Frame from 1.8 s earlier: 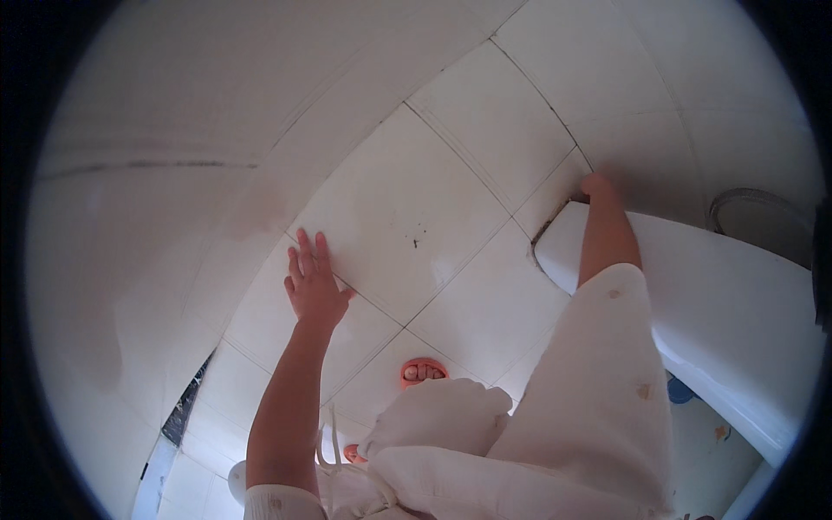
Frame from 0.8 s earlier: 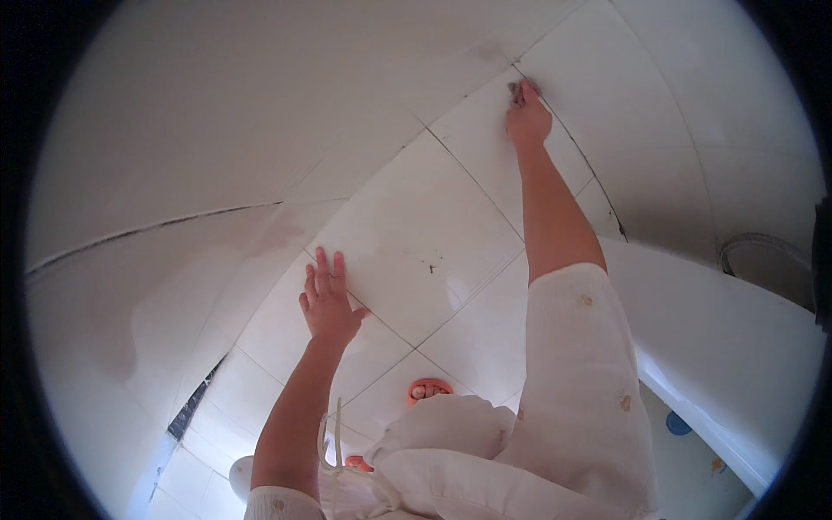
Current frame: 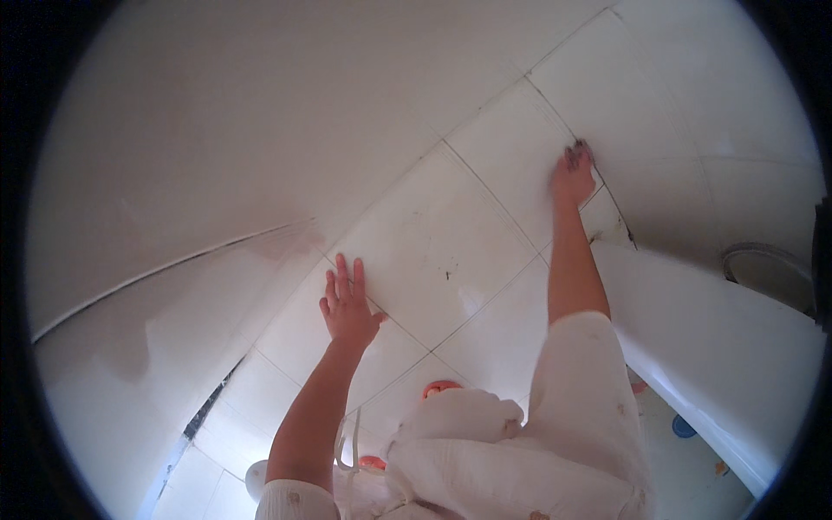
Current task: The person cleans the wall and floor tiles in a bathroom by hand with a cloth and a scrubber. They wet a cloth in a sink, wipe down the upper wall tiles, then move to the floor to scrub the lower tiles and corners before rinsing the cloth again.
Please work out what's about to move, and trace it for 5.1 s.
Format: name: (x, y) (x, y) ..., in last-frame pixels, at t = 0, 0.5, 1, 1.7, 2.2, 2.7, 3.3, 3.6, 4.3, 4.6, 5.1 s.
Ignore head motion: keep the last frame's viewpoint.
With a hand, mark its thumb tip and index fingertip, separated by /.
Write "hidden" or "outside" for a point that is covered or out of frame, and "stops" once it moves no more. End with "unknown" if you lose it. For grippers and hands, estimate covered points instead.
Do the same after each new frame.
small pinkish-brown cloth: (573, 155) (463, 124) (336, 313) (418, 225) (488, 239) (471, 276) (548, 260) (588, 227) (549, 261) (539, 295) (521, 270)
left hand: (381, 319)/(356, 260) (375, 319)/(350, 263) (320, 360)/(321, 347) (348, 379)/(352, 373) (347, 393)/(349, 386) (351, 384)/(354, 378) (354, 387)/(358, 380) (365, 380)/(369, 372) (372, 368)/(375, 359) (354, 382)/(356, 374) (360, 381)/(363, 373)
right hand: (568, 157)/(580, 147) (456, 135)/(464, 123) (358, 319)/(348, 316) (422, 238)/(413, 220) (500, 242)/(484, 223) (476, 286)/(462, 271) (553, 263)/(551, 262) (582, 216)/(584, 226) (541, 273)/(552, 257) (547, 308)/(547, 293) (520, 281)/(523, 276)

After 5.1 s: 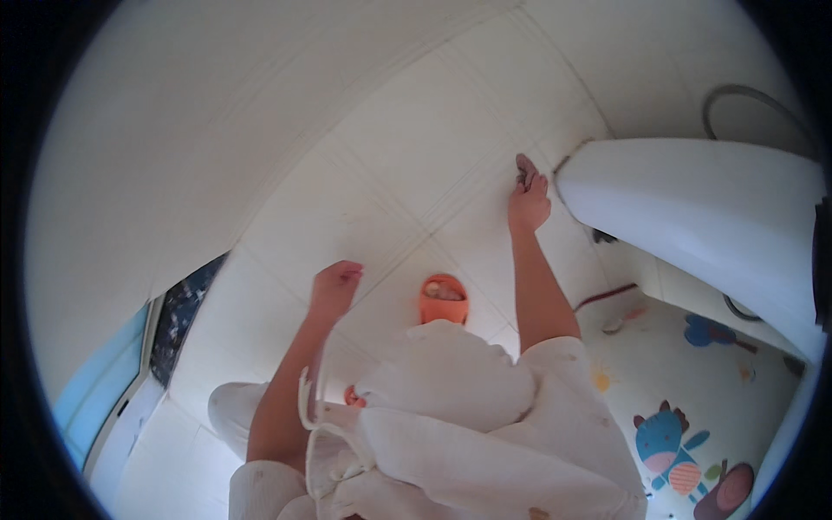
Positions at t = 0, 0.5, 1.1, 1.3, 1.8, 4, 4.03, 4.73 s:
small pinkish-brown cloth: (525, 170) (356, 235) (370, 118) (305, 181) (252, 240) (248, 257) (247, 258) (238, 264)
left hand: (356, 275)/(360, 267) (328, 288)/(332, 281) (338, 298)/(340, 291) (326, 308)/(328, 301) (320, 317)/(323, 310) (253, 372)/(256, 367) (257, 372)/(260, 368) (270, 360)/(273, 356)
right hand: (525, 182)/(528, 176) (369, 233)/(352, 234) (362, 133)/(364, 108) (308, 208)/(294, 183) (265, 250)/(248, 244) (265, 247)/(238, 256) (261, 258)/(235, 264) (246, 267)/(238, 262)

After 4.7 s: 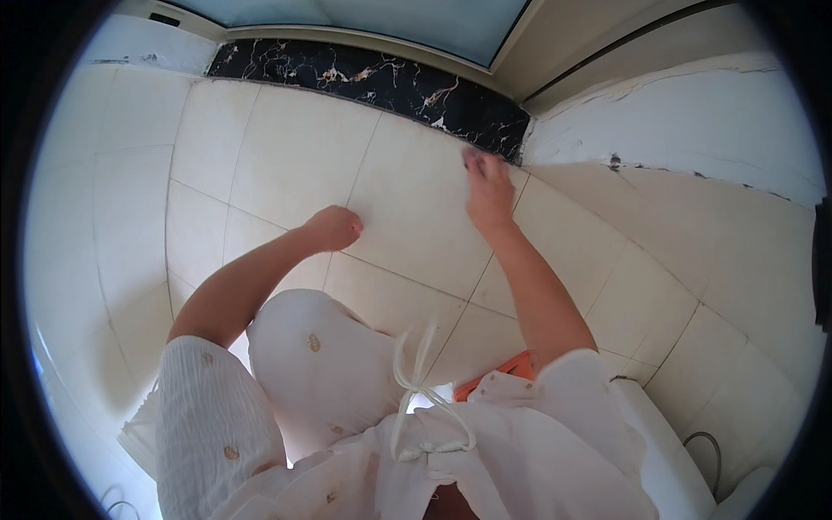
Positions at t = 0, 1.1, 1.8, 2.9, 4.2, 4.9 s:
small pinkish-brown cloth: (478, 161) (455, 152) (389, 185) (210, 106) (330, 112) (345, 108)
left hand: (355, 228)/(357, 228) (354, 199)/(337, 213) (354, 200)/(336, 216) (210, 95)/(211, 96) (340, 126)/(340, 108) (352, 116)/(329, 106)
right hand: (480, 174)/(478, 159) (438, 158)/(441, 136) (396, 198)/(386, 175) (521, 343)/(524, 339) (447, 231)/(465, 200) (421, 237)/(436, 218)

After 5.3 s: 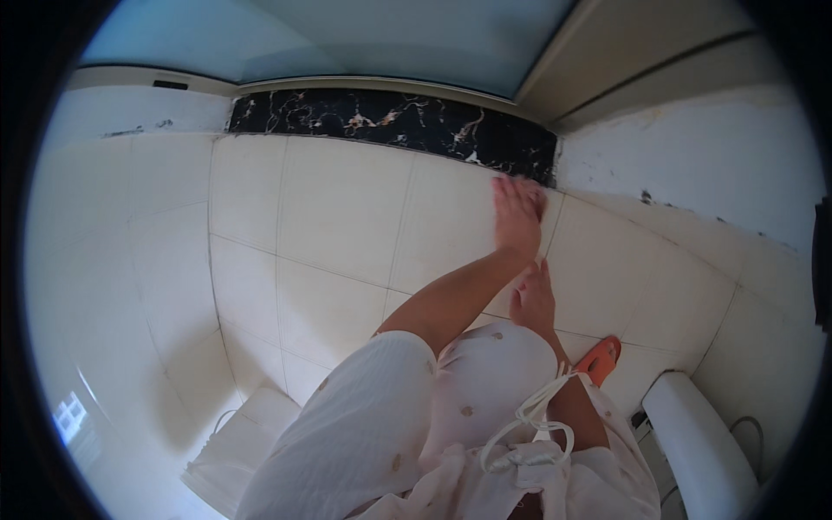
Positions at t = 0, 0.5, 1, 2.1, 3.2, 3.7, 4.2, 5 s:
small pinkish-brown cloth: (528, 195) (446, 187) (492, 222) (657, 296) (595, 356) (523, 296) (508, 308) (615, 427)
left hand: (528, 213)/(518, 184) (439, 197)/(446, 181) (484, 258)/(502, 235) (635, 307)/(652, 309) (586, 358)/(588, 369) (513, 311)/(522, 318) (494, 290)/(503, 292) (545, 337)/(546, 339)
right hand: (514, 291)/(520, 280) (579, 325)/(582, 324) (588, 322)/(586, 322) (576, 382)/(574, 382) (575, 395)/(573, 395) (569, 360)/(569, 360) (511, 327)/(517, 319) (620, 427)/(616, 423)

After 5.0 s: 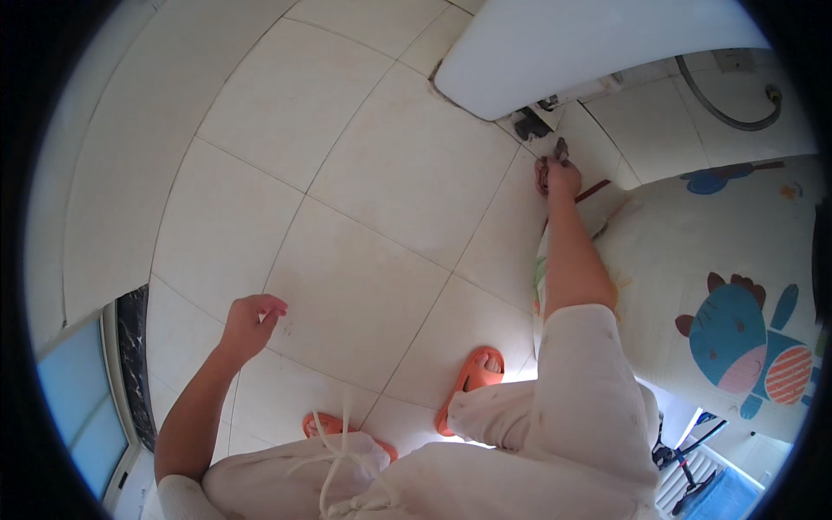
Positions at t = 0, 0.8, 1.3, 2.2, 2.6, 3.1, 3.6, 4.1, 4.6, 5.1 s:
small pinkish-brown cloth: (551, 166) (512, 169) (521, 174) (521, 174) (542, 160) (539, 146) (521, 128) (516, 138) (522, 147) (481, 174)
small dark tile shard: (529, 127) (541, 130) (556, 117) hidden hidden hidden hidden (523, 117) (532, 120) (469, 187)
left hand: (276, 312)/(284, 308) (281, 320)/(289, 320) (283, 327)/(291, 326) (280, 325)/(289, 324) (289, 317)/(298, 316) (283, 312)/(292, 311) (300, 298)/(310, 298) (289, 308)/(297, 308) (289, 312)/(298, 311) (297, 307)/(307, 307)
right hand: (554, 156)/(550, 161) (514, 143)/(523, 131) (556, 132)/(556, 125) (542, 129)/(547, 132) (543, 158)/(549, 155) (535, 145)/(551, 132) (520, 149)/(516, 125) (516, 122)/(529, 113) (523, 129)/(527, 119) (492, 154)/(494, 148)

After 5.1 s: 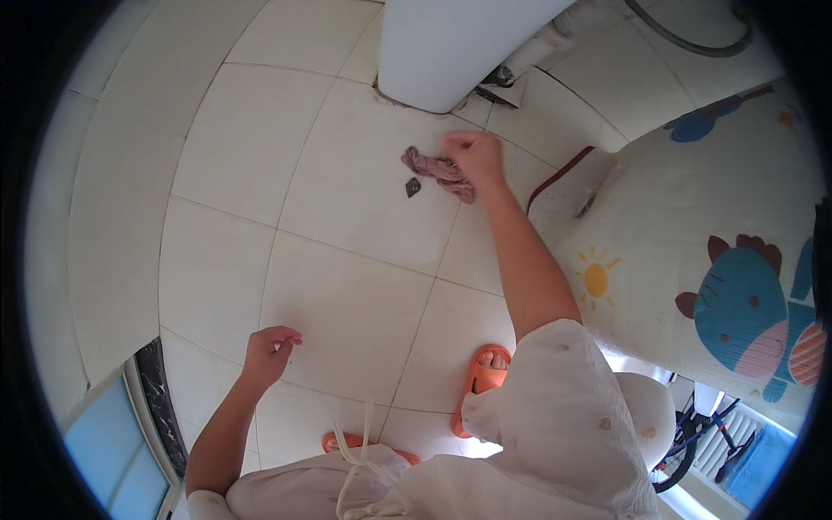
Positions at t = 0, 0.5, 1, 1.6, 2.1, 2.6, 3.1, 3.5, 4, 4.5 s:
small pinkish-brown cloth: (439, 173) (467, 151) (449, 131) (320, 267) (442, 144) (295, 298) (338, 181) (269, 356) (351, 320) (260, 391)
small dark tile shard: (413, 187) (413, 187) (413, 187) (366, 267) (338, 320) (319, 362) (169, 396) (167, 388) (171, 371) (159, 374)
left hand: (288, 340)/(297, 339) (284, 341)/(292, 339) (284, 346)/(294, 345) (302, 289)/(307, 281) (348, 334)/(355, 318) (335, 355)/(333, 348) (193, 352)/(198, 352) (184, 337)/(188, 336) (180, 330)/(185, 329) (163, 337)/(167, 333)
right hand: (445, 150)/(447, 143) (476, 137)/(483, 125) (447, 126)/(465, 97) (332, 280)/(318, 254) (422, 165)/(428, 122) (317, 311)/(284, 293) (334, 189)/(305, 145) (281, 354)/(253, 352) (361, 329)/(328, 307) (269, 396)/(240, 382)

